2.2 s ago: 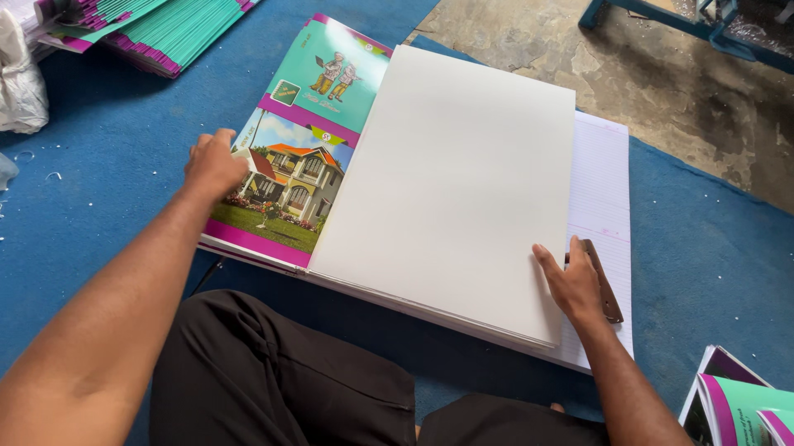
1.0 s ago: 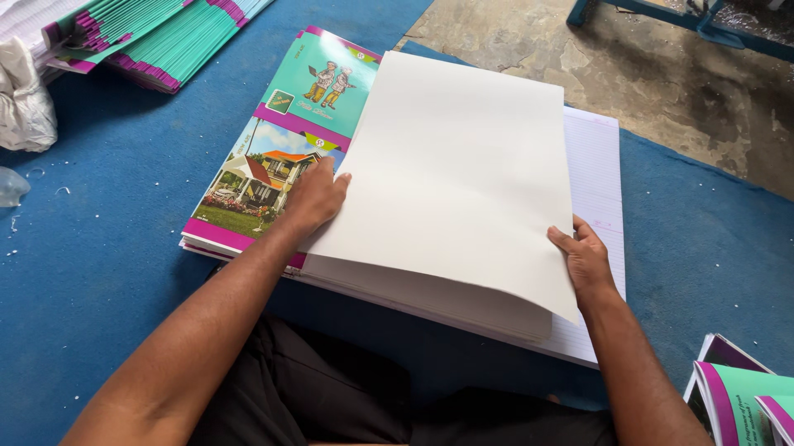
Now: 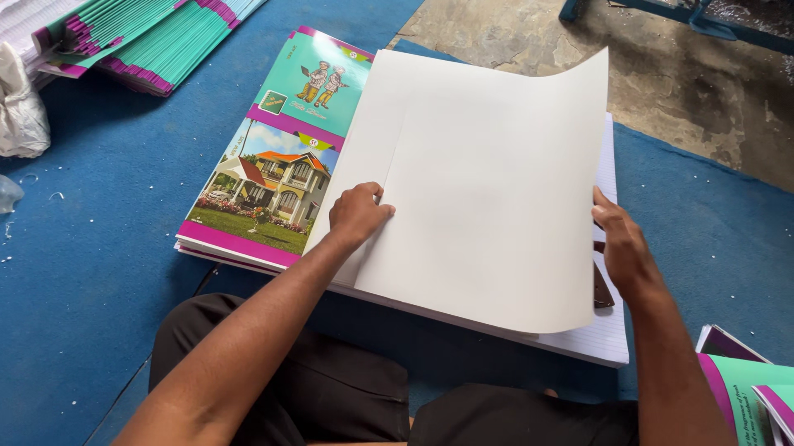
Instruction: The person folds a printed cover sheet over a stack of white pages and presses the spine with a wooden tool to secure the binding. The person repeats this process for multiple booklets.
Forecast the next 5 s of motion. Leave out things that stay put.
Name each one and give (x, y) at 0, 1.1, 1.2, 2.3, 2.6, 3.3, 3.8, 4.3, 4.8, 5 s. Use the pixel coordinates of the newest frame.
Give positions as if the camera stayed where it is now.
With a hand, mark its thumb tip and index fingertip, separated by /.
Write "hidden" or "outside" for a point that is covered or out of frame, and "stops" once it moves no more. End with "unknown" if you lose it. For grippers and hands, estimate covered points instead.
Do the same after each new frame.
printed notebook cover sheet: (494, 208) (468, 153) (462, 153) (450, 164) (447, 164) (449, 164) (448, 165) (449, 167) stops
left hand: (392, 211)/(378, 198) (424, 169)/(416, 186) (424, 173)/(416, 187) (390, 180)/(386, 173) (388, 180)/(387, 175) (390, 177)/(392, 165) (434, 211)/(428, 187) (439, 228)/(428, 188) stops
right hand: (595, 210)/(595, 190) (430, 210)/(436, 182) (426, 209)/(432, 182) (444, 174)/(472, 136) (440, 174)/(468, 137) (438, 179)/(467, 142) (438, 177)/(463, 143) (438, 179)/(464, 151) (519, 201)/(528, 185) (560, 228)/(573, 204)

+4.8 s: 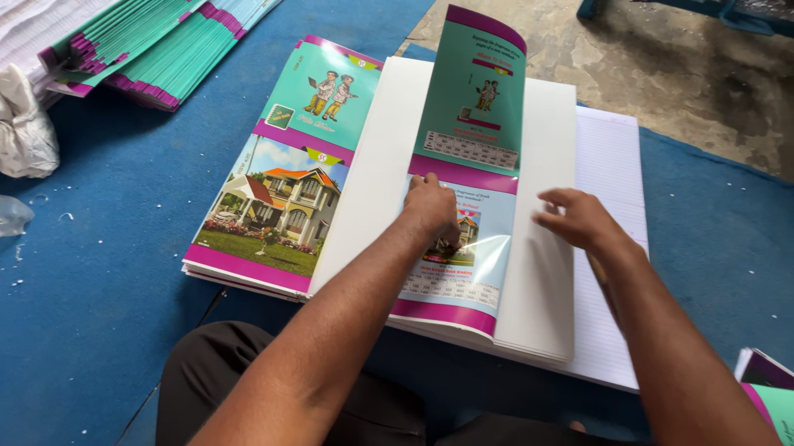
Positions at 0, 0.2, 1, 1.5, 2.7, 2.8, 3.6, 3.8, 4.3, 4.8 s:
flat wooden creasing tool: (603, 282) (603, 282) (625, 243) (516, 233) (529, 127) (530, 121) (534, 95) (527, 101) (514, 140) (506, 215)
left hand: (453, 250)/(438, 204) (456, 250)/(440, 202) (457, 249)/(440, 197) (456, 249)/(440, 198) (451, 248)/(439, 195) (450, 247)/(438, 194) (453, 244)/(437, 196) (453, 245)/(437, 195) (452, 243)/(436, 183) (457, 249)/(429, 188)
right hand: (534, 219)/(544, 200) (579, 246)/(592, 220) (621, 254)/(631, 246) (525, 244)/(513, 216) (537, 140)/(535, 113) (537, 133)/(537, 107) (541, 107)/(540, 84) (533, 116)/(534, 92) (523, 152)/(515, 128) (518, 225)/(501, 203)

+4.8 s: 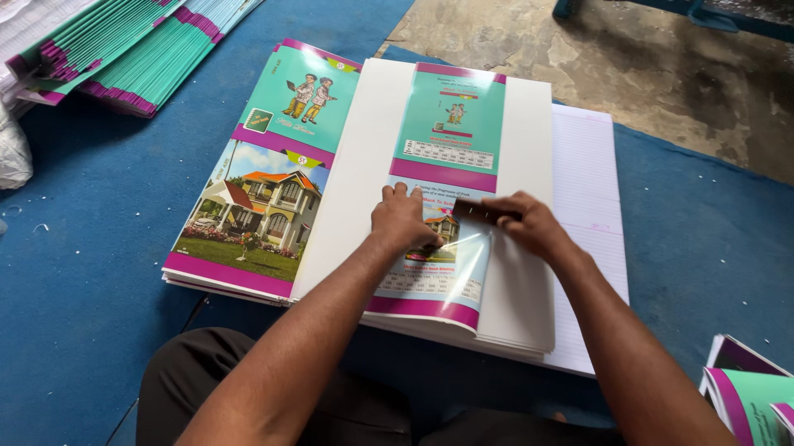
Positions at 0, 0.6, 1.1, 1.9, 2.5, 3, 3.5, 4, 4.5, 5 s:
printed notebook cover sheet: (442, 186) (443, 188) (442, 187) (437, 192) (416, 179) (385, 153) (334, 134) (271, 155) stops
flat wooden creasing tool: (486, 213) (492, 318) (493, 346) (599, 298) (591, 304) stops
left hand: (441, 247)/(412, 189) (442, 250)/(413, 191) (439, 244)/(415, 192) (486, 276)/(456, 215) (448, 237)/(433, 236) (382, 183)/(378, 153) (267, 141)/(266, 128) (188, 179)/(191, 156) (186, 201)/(176, 173) (255, 197)/(249, 171)
right hand: (499, 222)/(482, 202) (505, 311)/(476, 296) (512, 331)/(478, 321) (587, 287)/(587, 286) (546, 265)/(569, 253) (543, 268)/(557, 258) (543, 269)/(549, 264) (541, 268)/(548, 262) (521, 261)/(563, 254) (516, 262)/(553, 237)

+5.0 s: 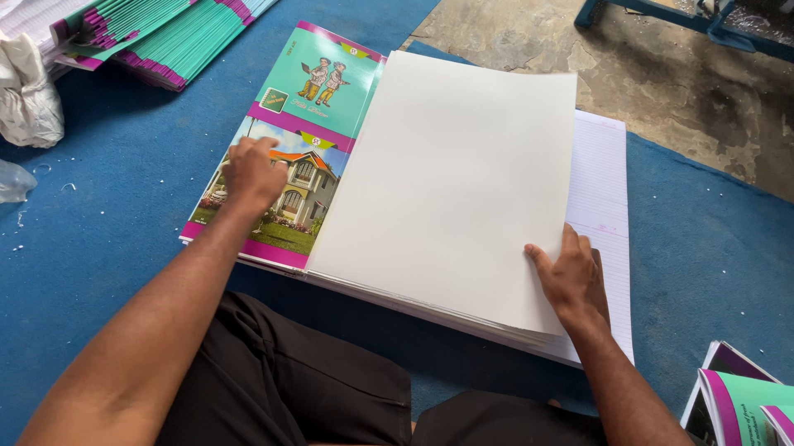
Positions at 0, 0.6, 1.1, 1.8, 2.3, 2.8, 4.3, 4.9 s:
printed notebook cover sheet: (454, 188) (458, 174) (483, 205) (502, 204) (509, 181) (471, 153) (463, 161) (465, 164)
left hand: (279, 169)/(275, 144) (340, 164)/(336, 172) (372, 196)/(368, 185) (406, 204)/(391, 192) (400, 202)/(416, 177) (426, 171)/(419, 183) (396, 180)/(399, 180) (400, 173)/(404, 174)
right hand: (527, 249)/(565, 227) (559, 238)/(560, 231) (595, 232)/(595, 222) (610, 216)/(606, 189) (503, 198)/(504, 164) (432, 200)/(434, 175) (447, 178)/(478, 140) (446, 180)/(476, 144)

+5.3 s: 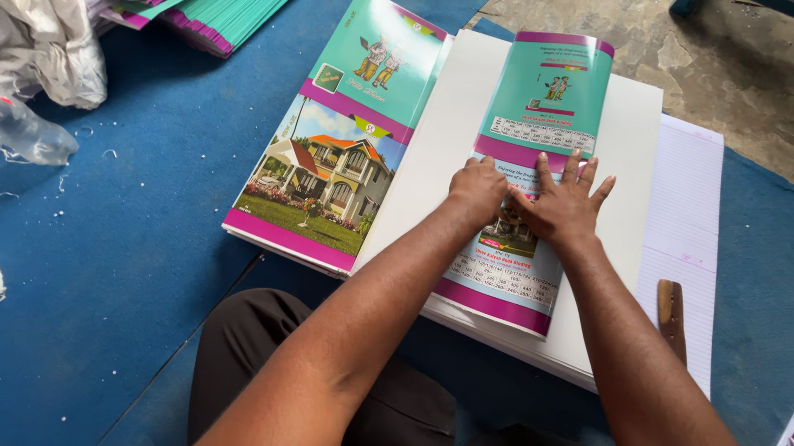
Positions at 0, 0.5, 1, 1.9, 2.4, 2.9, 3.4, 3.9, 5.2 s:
flat wooden creasing tool: (672, 326) (672, 326) (677, 323) (686, 317) (594, 238) (589, 187) (600, 127) (614, 87) (602, 118)
left hand: (497, 213)/(493, 189) (503, 246)/(499, 181) (504, 249)/(500, 179) (505, 259)/(501, 192) (500, 258)/(499, 190) (500, 258)/(503, 185) (499, 257)/(501, 186) (499, 257)/(503, 186) (498, 249)/(498, 181)
right hand: (508, 190)/(543, 157) (509, 188)/(538, 159) (564, 194)/(575, 178) (659, 303)/(671, 305) (584, 245)/(578, 219) (585, 199)/(582, 175) (600, 145)/(600, 122) (610, 105)/(618, 87) (590, 138)/(594, 117)

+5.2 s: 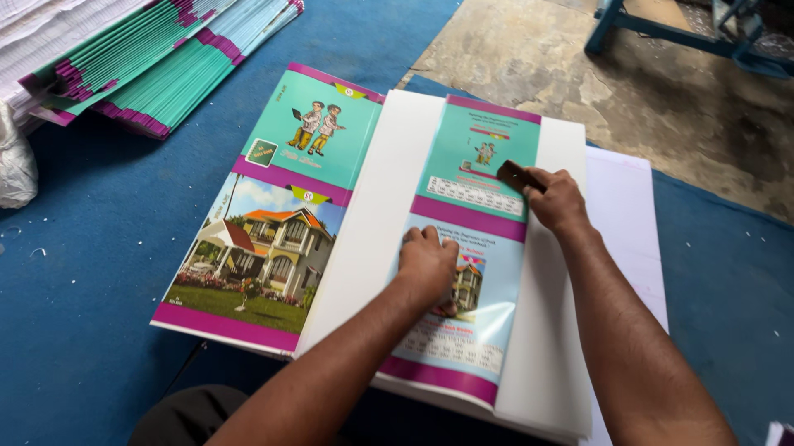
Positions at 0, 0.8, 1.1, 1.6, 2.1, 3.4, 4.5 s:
printed notebook cover sheet: (468, 232) (466, 239) (467, 242) (465, 241) (466, 244) (402, 222) (276, 199)
flat wooden creasing tool: (526, 182) (501, 323) (501, 375) (501, 407) (586, 359) hidden (622, 368)
left hand: (449, 318)/(443, 245) (451, 322)/(441, 248) (453, 322)/(441, 253) (456, 302)/(452, 270) (513, 335)/(488, 279) (387, 214)/(385, 202) (194, 220)/(209, 206)
right hand: (527, 190)/(528, 169) (508, 331)/(492, 306) (511, 382)/(488, 357) (514, 414)/(486, 394) (583, 357)/(575, 333) (574, 324)/(585, 313) (538, 337)/(584, 314)

